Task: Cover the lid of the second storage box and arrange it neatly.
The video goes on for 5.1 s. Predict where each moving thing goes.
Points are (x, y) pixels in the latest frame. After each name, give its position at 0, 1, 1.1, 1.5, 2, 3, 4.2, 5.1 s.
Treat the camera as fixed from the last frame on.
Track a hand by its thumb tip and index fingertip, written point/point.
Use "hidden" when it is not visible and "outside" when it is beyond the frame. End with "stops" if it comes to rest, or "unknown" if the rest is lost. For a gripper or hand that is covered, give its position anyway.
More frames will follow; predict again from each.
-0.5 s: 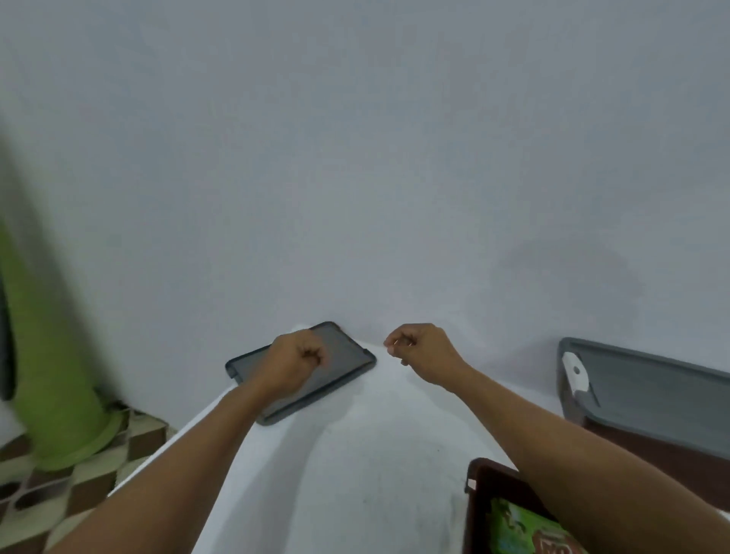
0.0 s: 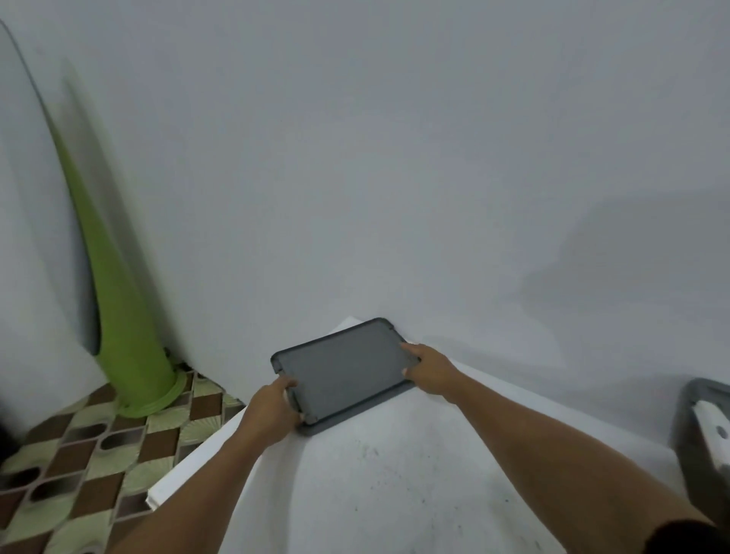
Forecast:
gray plastic box lid: (346, 375) (386, 364) (405, 369) (604, 507) outside outside outside outside
left hand: (299, 419)/(293, 385) (282, 374)/(291, 370) (291, 376)/(303, 372) (380, 439)/(404, 440) outside outside outside outside
right hand: (404, 371)/(404, 343) (496, 360)/(493, 358) (531, 373)/(525, 370) outside outside outside outside outside

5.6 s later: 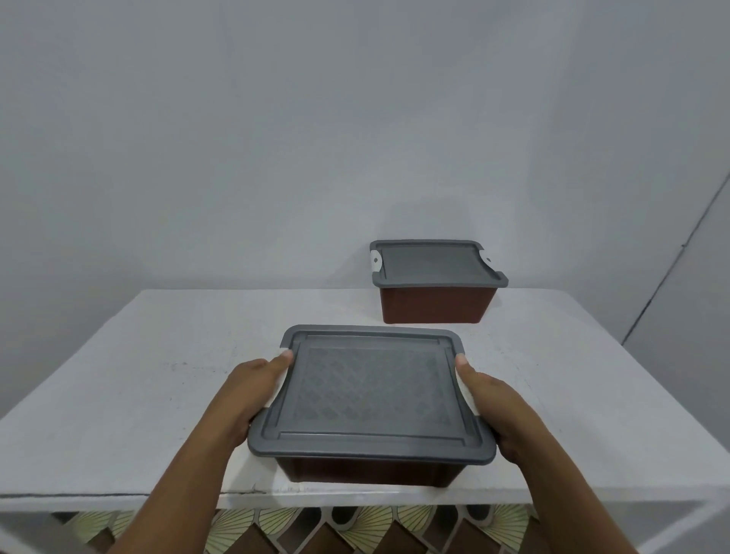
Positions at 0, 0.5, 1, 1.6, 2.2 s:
gray plastic box lid: (372, 391) (371, 389) (321, 355) (279, 288) (292, 271)
brown storage box with snacks: (371, 466) (370, 466) (312, 430) (267, 340) (286, 306)
left hand: (287, 345)/(288, 370) (282, 346)/(276, 388) (232, 319)/(231, 355) (206, 258)/(201, 289) (234, 249)/(228, 273)
right hand: (461, 354)/(448, 383) (458, 354)/(450, 377) (408, 319)/(402, 342) (348, 261)/(364, 269) (363, 253)/(367, 252)

